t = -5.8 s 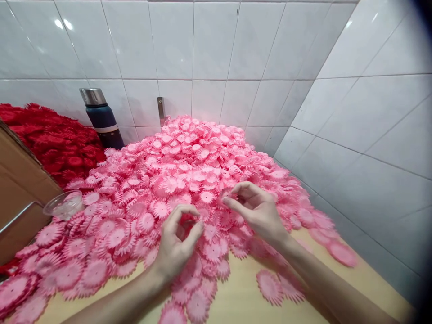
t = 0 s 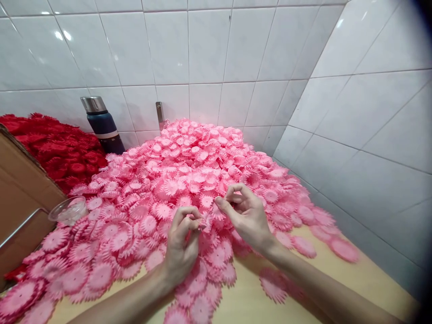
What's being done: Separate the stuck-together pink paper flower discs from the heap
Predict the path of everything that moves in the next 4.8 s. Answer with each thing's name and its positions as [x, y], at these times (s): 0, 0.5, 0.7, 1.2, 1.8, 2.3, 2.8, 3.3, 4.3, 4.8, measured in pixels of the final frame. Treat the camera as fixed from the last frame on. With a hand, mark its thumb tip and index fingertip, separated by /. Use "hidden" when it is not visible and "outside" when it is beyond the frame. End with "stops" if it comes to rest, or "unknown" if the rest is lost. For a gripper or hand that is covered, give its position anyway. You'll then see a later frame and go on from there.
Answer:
stack of pink paper flower discs: [204, 223] [201, 218] [206, 220] [201, 227] [205, 217] [210, 217] [214, 226] [211, 229] hidden hidden
left hand: [198, 223]/[203, 233] [199, 217]/[196, 213] [202, 219]/[206, 225] [202, 222]/[200, 225] [200, 217]/[201, 209] [205, 222]/[208, 211] [216, 231]/[214, 225] [210, 229]/[214, 230] [216, 192]/[210, 202] [200, 170]/[200, 171]
right hand: [217, 199]/[226, 201] [213, 213]/[218, 212] [212, 216]/[215, 213] [237, 190]/[240, 195] [218, 208]/[226, 197] [214, 217]/[218, 213] [214, 222]/[222, 225] [209, 234]/[216, 230] [214, 196]/[217, 193] [196, 160]/[206, 158]

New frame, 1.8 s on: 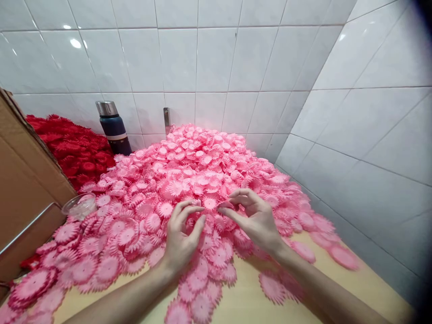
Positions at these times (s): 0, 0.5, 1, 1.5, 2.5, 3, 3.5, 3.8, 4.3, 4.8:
stack of pink paper flower discs: [209, 217] [213, 217] [217, 226] [214, 228] hidden hidden hidden hidden hidden hidden
left hand: [203, 217]/[205, 209] [209, 221]/[211, 212] [218, 231]/[217, 225] [213, 229]/[216, 230] [220, 192]/[214, 202] [205, 173]/[204, 173] [174, 153]/[165, 167] [194, 166]/[186, 172] [204, 194]/[202, 180] [204, 188]/[199, 175]
right hand: [221, 209]/[228, 199] [217, 217]/[221, 214] [217, 222]/[225, 225] [212, 232]/[218, 230] [218, 197]/[220, 194] [202, 163]/[211, 162] [220, 156]/[223, 150] [205, 176]/[206, 170] [201, 182]/[209, 173] [201, 182]/[215, 180]

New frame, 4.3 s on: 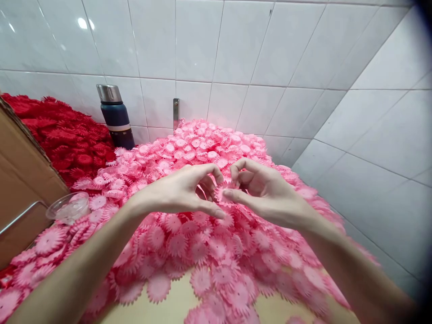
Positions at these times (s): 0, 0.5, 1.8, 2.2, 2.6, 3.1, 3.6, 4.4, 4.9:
pink paper flower disc: [223, 192] [228, 186] [245, 181] hidden hidden hidden hidden hidden hidden
pink paper flower disc: hidden hidden hidden hidden hidden [236, 190] [234, 194] [228, 189] [228, 185]
left hand: [228, 216]/[223, 193] [234, 211]/[223, 188] [233, 187]/[237, 201] [239, 203]/[247, 219] [194, 172]/[197, 181] [244, 202]/[226, 196] [245, 226]/[226, 212] [231, 196]/[228, 201] [229, 189]/[228, 196]
right hand: [223, 196]/[234, 186] [226, 200]/[250, 200] [246, 172]/[255, 170] [245, 157]/[257, 155] [255, 163]/[258, 157] [235, 199]/[250, 180] [230, 199]/[252, 194] [231, 192]/[232, 185] [231, 202]/[222, 188]

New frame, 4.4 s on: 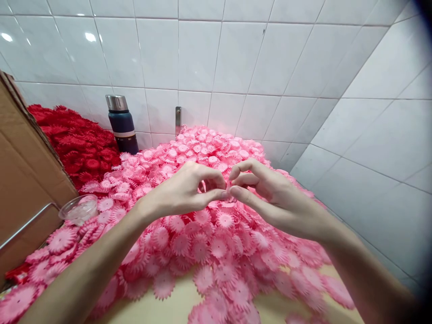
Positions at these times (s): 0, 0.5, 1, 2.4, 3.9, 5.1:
pink paper flower disc: [228, 190] [228, 186] [236, 175] hidden hidden hidden
left hand: [231, 197]/[228, 201] [229, 190]/[229, 196] [227, 179]/[233, 185] [233, 177]/[217, 191] [211, 227]/[209, 234] [207, 232]/[201, 236]
right hand: [230, 192]/[231, 187] [231, 201]/[223, 189] [242, 176]/[247, 170] [246, 160]/[246, 154] [199, 224]/[207, 218] [212, 214]/[218, 205]

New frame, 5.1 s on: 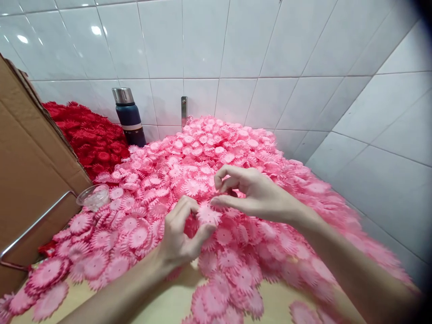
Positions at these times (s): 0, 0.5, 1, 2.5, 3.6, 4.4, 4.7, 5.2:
pink paper flower disc: [209, 214] [205, 245] hidden hidden hidden hidden hidden hidden
left hand: [210, 219]/[204, 223] [209, 234]/[206, 259] [218, 225]/[212, 236] [216, 222]/[212, 229] [216, 226]/[210, 237] [206, 218]/[207, 215] [210, 217]/[218, 217] [212, 213]/[214, 212]
right hand: [215, 202]/[221, 194] [247, 154]/[261, 155] [225, 205]/[232, 199] [219, 215]/[220, 212] [237, 197]/[237, 195] [219, 220]/[223, 211] [212, 231]/[218, 219] [214, 231]/[213, 221]

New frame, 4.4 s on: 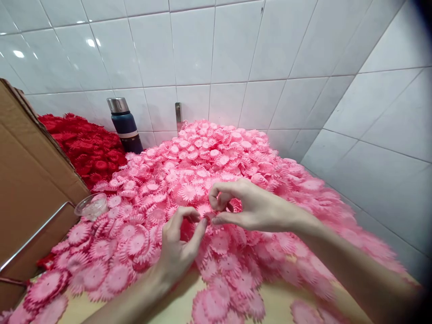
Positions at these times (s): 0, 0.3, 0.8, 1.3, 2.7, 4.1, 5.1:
left hand: [203, 222]/[204, 219] [207, 220]/[214, 220] [208, 217]/[211, 215] [208, 218]/[212, 218] [205, 215]/[207, 216] [200, 214]/[201, 211] [201, 212]/[190, 217]
right hand: [214, 223]/[218, 214] [208, 234]/[214, 222] [210, 234]/[209, 224] [208, 228]/[209, 221] [209, 224]/[210, 213] [222, 209]/[212, 212] [220, 210]/[216, 212]

